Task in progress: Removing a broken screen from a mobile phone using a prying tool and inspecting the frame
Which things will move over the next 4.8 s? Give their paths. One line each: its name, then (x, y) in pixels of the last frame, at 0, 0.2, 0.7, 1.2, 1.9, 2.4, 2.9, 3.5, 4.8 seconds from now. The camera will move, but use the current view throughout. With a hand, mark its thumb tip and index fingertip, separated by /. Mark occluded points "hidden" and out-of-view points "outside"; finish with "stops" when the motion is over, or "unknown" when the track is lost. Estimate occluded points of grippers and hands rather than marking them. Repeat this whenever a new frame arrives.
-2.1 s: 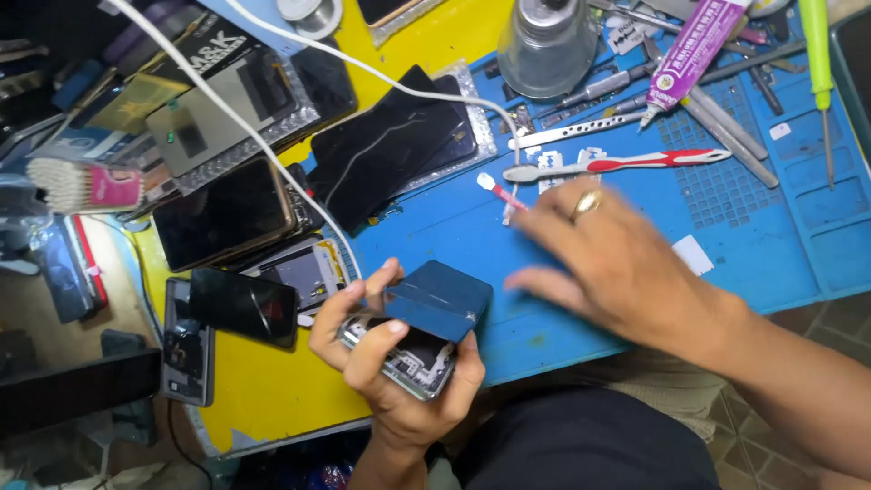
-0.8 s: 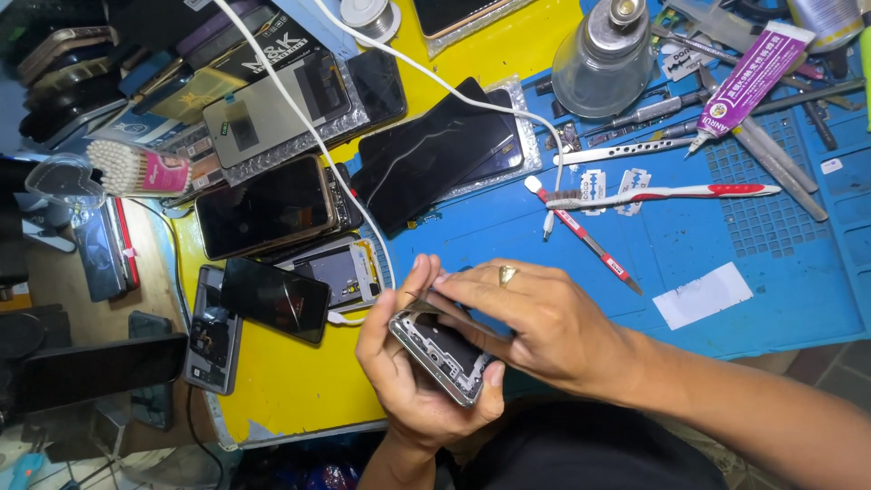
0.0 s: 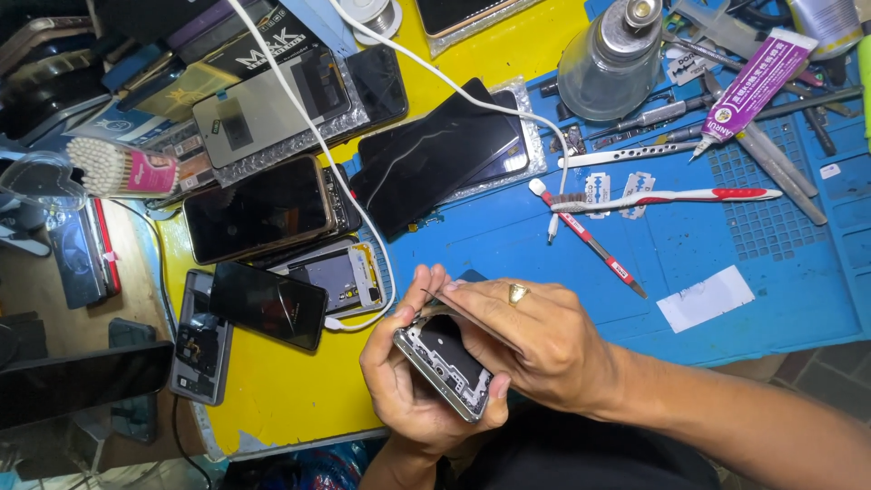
opened phone frame: (446, 358) (446, 360) (447, 358) (468, 334) (484, 373) (480, 376) (477, 382) (482, 396) (483, 421)
broken screen with copper foil backing: (476, 314) (477, 315) (476, 310) (508, 272) (519, 318) (521, 310) (513, 328) (511, 341) (527, 358)
left hand: (503, 381)/(408, 311) (502, 383)/(405, 315) (503, 384)/(406, 317) (529, 356)/(425, 288) (548, 403)/(450, 326) (541, 414)/(445, 341) (538, 420)/(443, 349) (542, 424)/(449, 355) (550, 445)/(456, 402)
right hand: (458, 323)/(451, 290) (461, 325)/(452, 290) (465, 313)/(456, 285) (477, 281)/(467, 276) (495, 319)/(479, 295) (493, 318)/(487, 298) (483, 334)/(472, 296) (500, 348)/(476, 297) (497, 329)/(482, 294)

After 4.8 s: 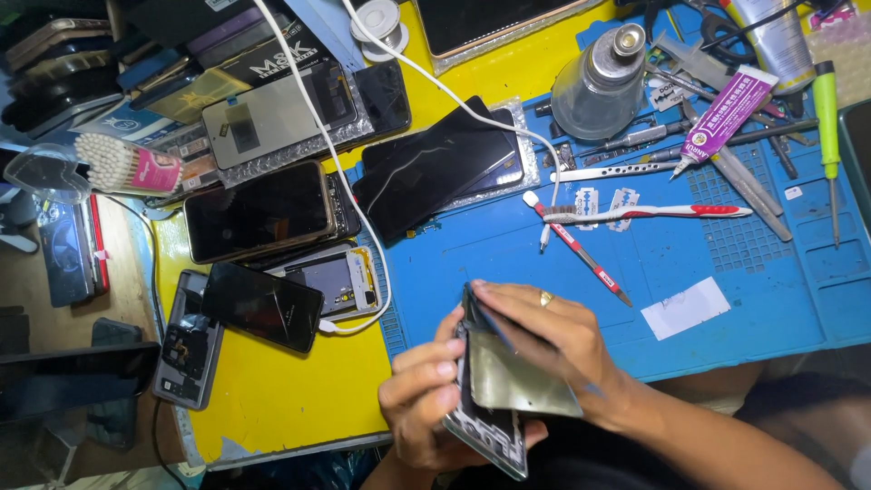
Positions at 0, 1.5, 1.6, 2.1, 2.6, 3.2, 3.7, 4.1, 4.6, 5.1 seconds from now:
broken screen with copper foil backing: (520, 357) (540, 357) (542, 358) (552, 350) (553, 348) (571, 320) (542, 352) (535, 370) (537, 367) (557, 346)
left hand: (542, 438)/(454, 391) (534, 440)/(460, 419) (535, 440)/(460, 419) (531, 446)/(454, 427) (532, 446)/(454, 429) (542, 436)/(467, 411) (511, 411)/(459, 385) (482, 400)/(468, 385) (485, 398)/(472, 396) (485, 396)/(467, 393)
right hand: (491, 329)/(479, 294) (504, 344)/(495, 302) (515, 338)/(497, 303) (546, 331)/(503, 299) (569, 343)/(508, 295) (566, 304)/(524, 285) (516, 401)/(494, 297) (498, 340)/(486, 298) (497, 355)/(490, 303) (553, 324)/(496, 292)

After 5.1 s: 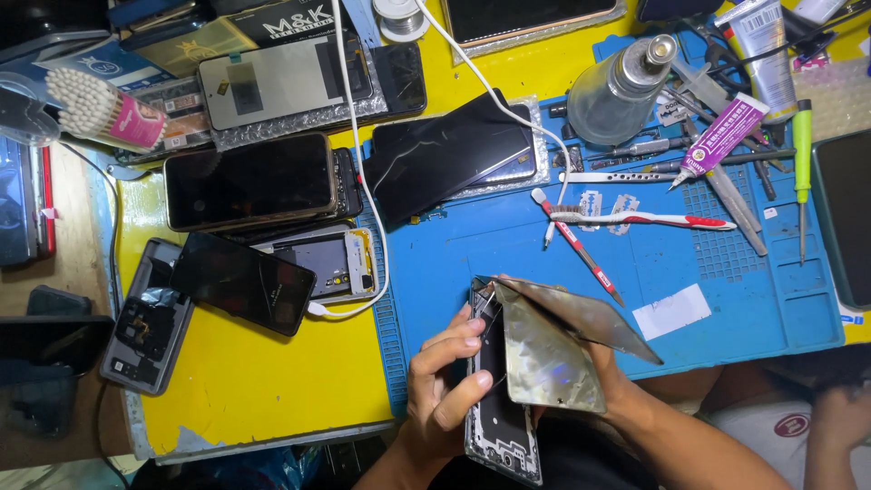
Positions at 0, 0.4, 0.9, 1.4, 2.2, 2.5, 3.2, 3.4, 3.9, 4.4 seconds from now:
opened phone frame: (495, 397) (479, 381) (567, 272) (570, 269) (484, 267) (445, 299) (442, 311) (431, 314) (440, 310) (490, 372)
broken screen with copper foil backing: (565, 335) (554, 320) (610, 194) (550, 199) (531, 242) (490, 260) (495, 268) (500, 264) (510, 264) (537, 310)
left hand: (493, 380)/(484, 374) (528, 386)/(467, 343) (474, 312)/(471, 234) (480, 296)/(496, 250) (534, 336)/(477, 246) (523, 340)/(499, 295) (517, 347)/(477, 275) (508, 351)/(466, 284) (516, 348)/(464, 270) (534, 371)/(486, 298)
right hand: (566, 312)/(502, 281) (545, 311)/(501, 281) (538, 321)/(524, 254) (531, 296)/(499, 255) (519, 288)/(502, 281) (515, 300)/(526, 313) (516, 300)/(542, 318) (522, 302)/(538, 313) (524, 301)/(548, 315) (566, 338)/(535, 330)

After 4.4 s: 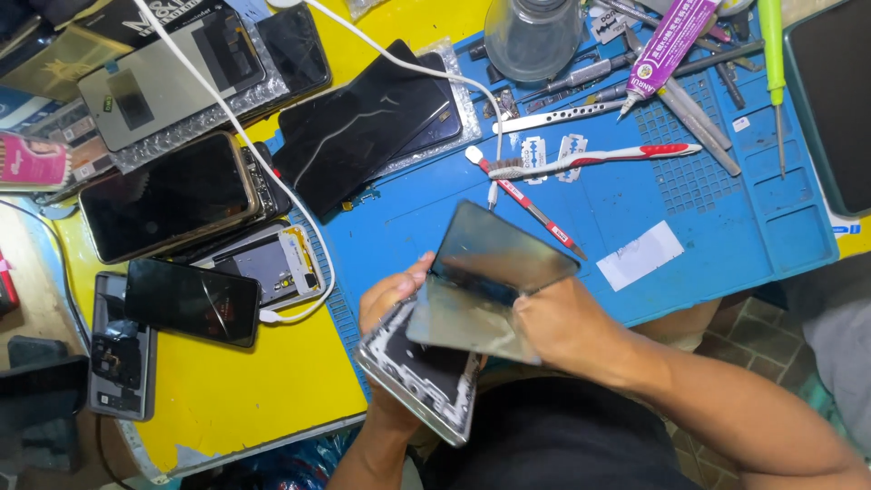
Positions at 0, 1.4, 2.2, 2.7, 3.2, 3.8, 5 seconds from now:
opened phone frame: (422, 365) (398, 380) (370, 364) (367, 354) (251, 358) (427, 262) (381, 282)
broken screen with copper foil backing: (493, 279) (529, 243) (527, 248) (518, 262) (660, 215) (678, 150) hidden
left hand: (471, 355)/(409, 286) (487, 362)/(412, 289) (432, 436)/(417, 310) (401, 442)/(420, 306) (301, 442)/(313, 311) (423, 312)/(458, 254) (352, 283)/(398, 255)
right hand: (525, 304)/(494, 299) (483, 281)/(479, 240) (493, 292)/(471, 252) (493, 322)/(477, 297) (630, 282)/(604, 266) (633, 216)/(614, 222) outside

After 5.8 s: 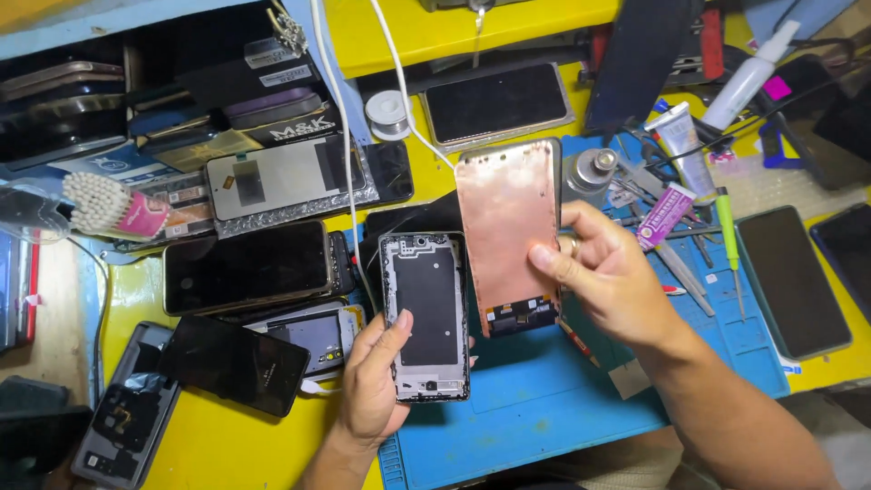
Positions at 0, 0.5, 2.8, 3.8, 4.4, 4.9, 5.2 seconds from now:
opened phone frame: (426, 316) (410, 311) (437, 319) (477, 315) (463, 307) (456, 307) (453, 306)
perforated metal tweezers: (580, 252) (580, 252) (580, 252) (580, 252) (568, 249) (587, 245) (621, 235)
purple glue tube: (663, 218) (663, 218) (663, 218) (663, 218) (676, 204) (678, 194) (680, 203)
left hand: (408, 316)/(440, 307) (364, 315)/(422, 281) (392, 310)/(463, 293) (423, 305)/(505, 284) (410, 305)/(497, 285) (398, 302)/(486, 278) (396, 302)/(484, 279)

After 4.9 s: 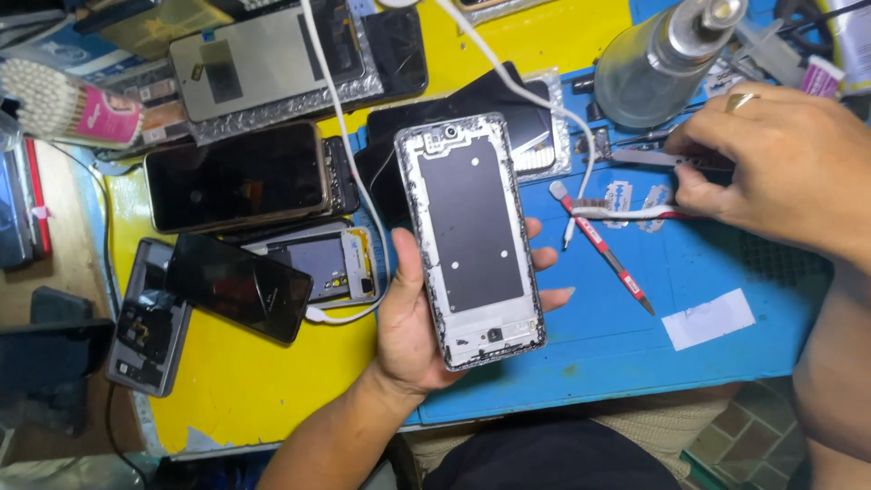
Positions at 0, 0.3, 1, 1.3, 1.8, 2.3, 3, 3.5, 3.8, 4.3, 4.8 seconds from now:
opened phone frame: (471, 241) (466, 239) (446, 218) (444, 217) (457, 225) (471, 229) (447, 236) (449, 230) (452, 233) (466, 239) (470, 238)
perforated metal tweezers: (660, 159) (717, 144) (673, 312) (633, 279) (780, 266) (690, 330) (547, 259) (534, 249) (536, 264) (540, 273) (541, 271)
red prying tool: (603, 248) (603, 248) (603, 248) (605, 244) (692, 191) stops
white paper slip: (708, 318) (708, 318) (708, 318) (708, 318) (708, 318) (695, 338) (752, 210) stops
purple glue tube: (819, 80) (820, 96) (822, 132) stops
left hand: (395, 233)/(513, 202) (392, 233)/(510, 204) (377, 229)/(489, 195) (375, 224)/(484, 191) (391, 228)/(498, 199) (404, 226)/(512, 200) (471, 277)/(472, 199) (473, 267)/(466, 198) (476, 265)/(465, 201) (487, 271)/(474, 204) (490, 270)/(479, 203)
right hand: (685, 169)/(683, 145) (719, 160)/(712, 135) (709, 341)/(681, 302) (619, 293)/(652, 274) (722, 272)/(729, 235) (695, 338)/(704, 320) (599, 247)/(571, 225) (596, 258)/(556, 241) (572, 277)/(549, 253) (574, 269)/(553, 259) (558, 269)/(549, 254)

